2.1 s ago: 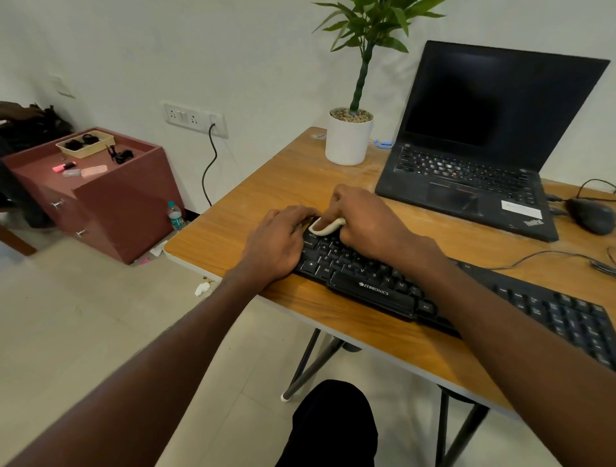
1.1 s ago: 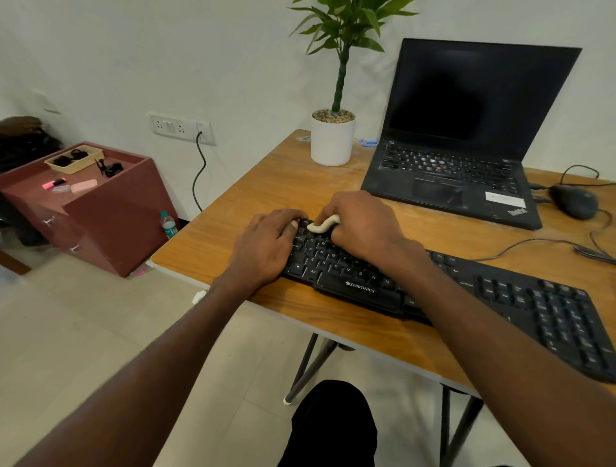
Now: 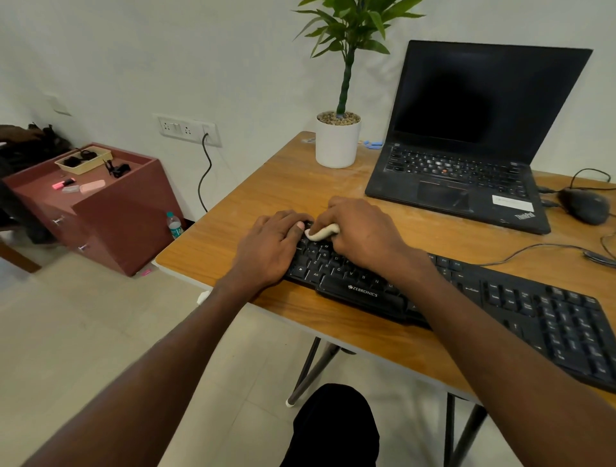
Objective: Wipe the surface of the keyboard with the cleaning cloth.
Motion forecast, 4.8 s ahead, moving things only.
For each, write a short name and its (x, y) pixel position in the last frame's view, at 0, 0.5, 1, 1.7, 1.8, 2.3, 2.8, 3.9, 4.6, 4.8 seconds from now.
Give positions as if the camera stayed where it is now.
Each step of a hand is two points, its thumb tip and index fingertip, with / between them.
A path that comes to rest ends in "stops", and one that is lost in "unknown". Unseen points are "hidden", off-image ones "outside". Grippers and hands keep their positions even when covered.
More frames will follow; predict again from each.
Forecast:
small off-white cleaning cloth: (322, 232) (347, 228) (330, 229) (358, 222) (353, 234) (366, 248) (354, 238) (383, 250) (381, 245) (408, 240)
right hand: (328, 235)/(307, 230) (355, 229)/(339, 221) (339, 235)/(322, 221) (361, 231)/(346, 223) (365, 238)/(347, 227) (374, 245)/(358, 238) (370, 244)/(346, 232) (389, 255)/(371, 247) (393, 253)/(371, 235) (419, 245)/(405, 227)

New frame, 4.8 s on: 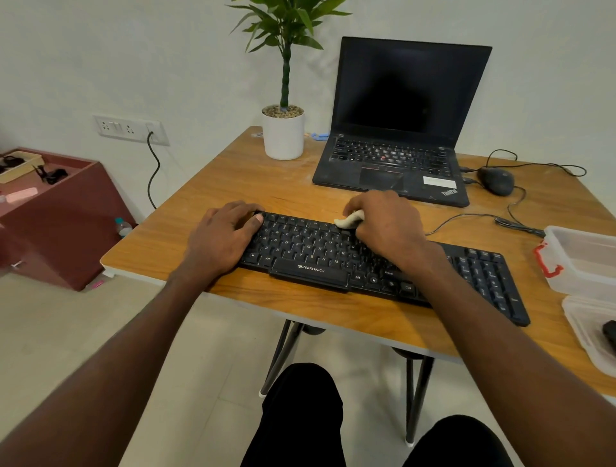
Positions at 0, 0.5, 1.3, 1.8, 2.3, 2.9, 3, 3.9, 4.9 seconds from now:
small off-white cleaning cloth: (349, 220) (350, 236) (376, 240) (374, 239) (397, 245) (394, 248) (410, 241) (407, 246) (422, 253)
left hand: (256, 213)/(260, 207) (256, 213)/(260, 206) (335, 241)/(327, 223) (333, 240)/(324, 220) (334, 239)/(324, 219) (333, 239)/(326, 220) (334, 239)/(325, 219) (333, 239)/(324, 219) (380, 244)/(368, 227)
right hand: (358, 223)/(346, 208) (365, 238)/(345, 233) (389, 240)/(371, 235) (388, 245)/(365, 232) (410, 245)/(392, 230) (409, 250)/(391, 232) (421, 243)/(407, 225) (413, 245)/(399, 232) (434, 260)/(411, 236)

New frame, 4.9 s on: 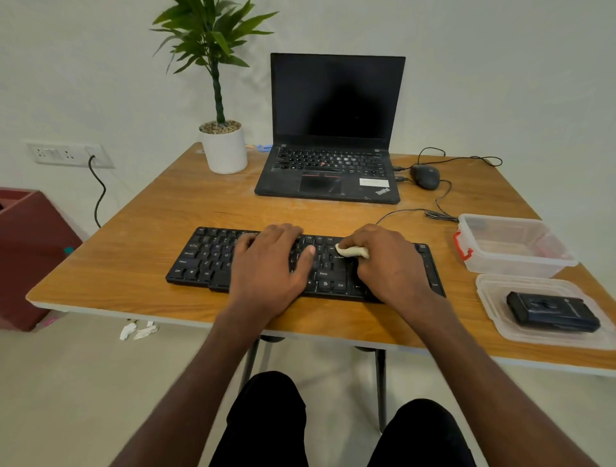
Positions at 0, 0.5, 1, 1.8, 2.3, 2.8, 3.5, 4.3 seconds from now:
small off-white cleaning cloth: (351, 251) (343, 252) (373, 245) (380, 253) (388, 247) (417, 244) (424, 244) (397, 231)
left hand: (310, 247)/(301, 232) (320, 253)/(313, 238) (319, 252)/(312, 237) (315, 252)/(310, 238) (314, 251)/(308, 236) stops
right hand: (362, 256)/(340, 236) (352, 256)/(333, 240) (383, 247)/(365, 235) (384, 258)/(369, 251) (392, 256)/(380, 241) (421, 246)/(409, 239) (430, 244)/(424, 239) (413, 232)/(401, 225)

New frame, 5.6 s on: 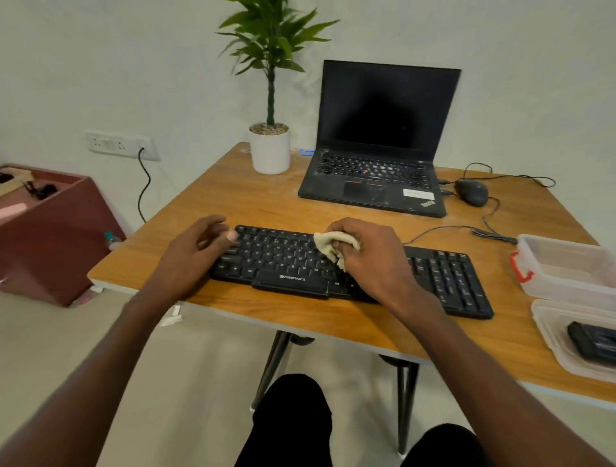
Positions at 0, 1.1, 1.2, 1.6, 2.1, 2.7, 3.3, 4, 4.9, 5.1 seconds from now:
small off-white cleaning cloth: (333, 244) (232, 239) (243, 239) (253, 241) (248, 236) (242, 252) (259, 244) (273, 251) (274, 235) (285, 250)
left hand: (239, 239)/(228, 219) (248, 281)/(233, 219) stops
right hand: (334, 243)/(323, 234) (236, 241)/(225, 240) (245, 235)/(235, 235) (253, 235)/(246, 229) (249, 233)/(243, 227) (254, 255)/(232, 250) (264, 245)/(249, 242) (281, 248)/(263, 249) (279, 240)/(270, 235) (290, 251)/(275, 248)

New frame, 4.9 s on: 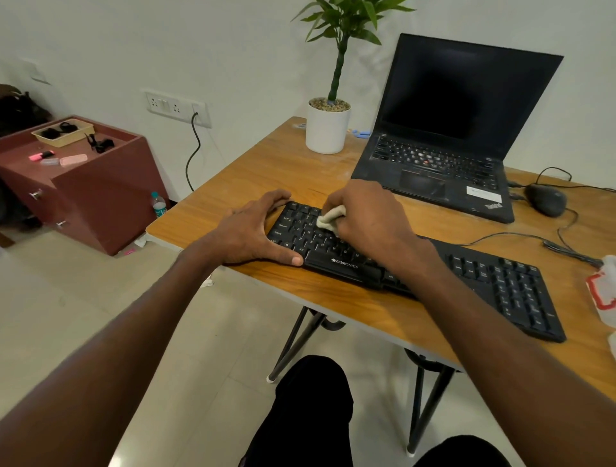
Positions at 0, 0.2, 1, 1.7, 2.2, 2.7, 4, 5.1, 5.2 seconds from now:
small off-white cleaning cloth: (330, 218) (339, 234) (353, 235) (360, 242) (364, 223) (357, 234) (391, 245) (402, 249) (395, 242)
left hand: (302, 260)/(292, 194) (303, 260)/(294, 196) (304, 260)/(297, 198) (302, 259)/(295, 198) (325, 201)/(323, 195) (316, 212)/(321, 210) (313, 217)/(321, 211) stops
right hand: (335, 224)/(326, 217) (344, 236)/(330, 231) (362, 235)/(351, 226) (369, 243)/(354, 236) (366, 229)/(356, 220) (367, 240)/(354, 236) (394, 237)/(384, 238) (406, 252)/(393, 242) (399, 247)/(392, 232)

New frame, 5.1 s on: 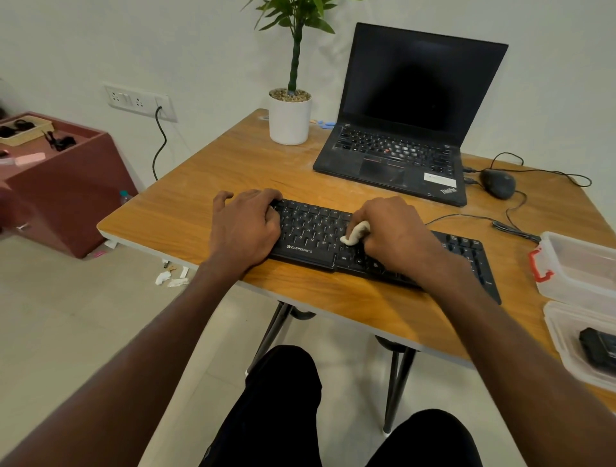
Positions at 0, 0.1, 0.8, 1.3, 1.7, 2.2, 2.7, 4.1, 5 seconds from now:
small off-white cleaning cloth: (355, 234) (348, 227) (361, 232) (361, 226) (370, 232) (385, 238) (411, 253) (397, 241) (458, 254)
left hand: (269, 208)/(278, 200) (270, 207)/(278, 200) (270, 208)/(278, 200) (270, 208)/(278, 200) (271, 207)/(279, 200) (270, 207)/(280, 200) (332, 223)/(333, 216) (327, 225)/(330, 214) (342, 222)/(344, 219)
right hand: (360, 237)/(347, 228) (352, 232)/(345, 218) (361, 234)/(360, 225) (360, 229)/(353, 222) (375, 238)/(365, 228) (394, 246)/(379, 236) (418, 256)/(402, 246) (404, 248)/(392, 234) (458, 251)/(455, 238)

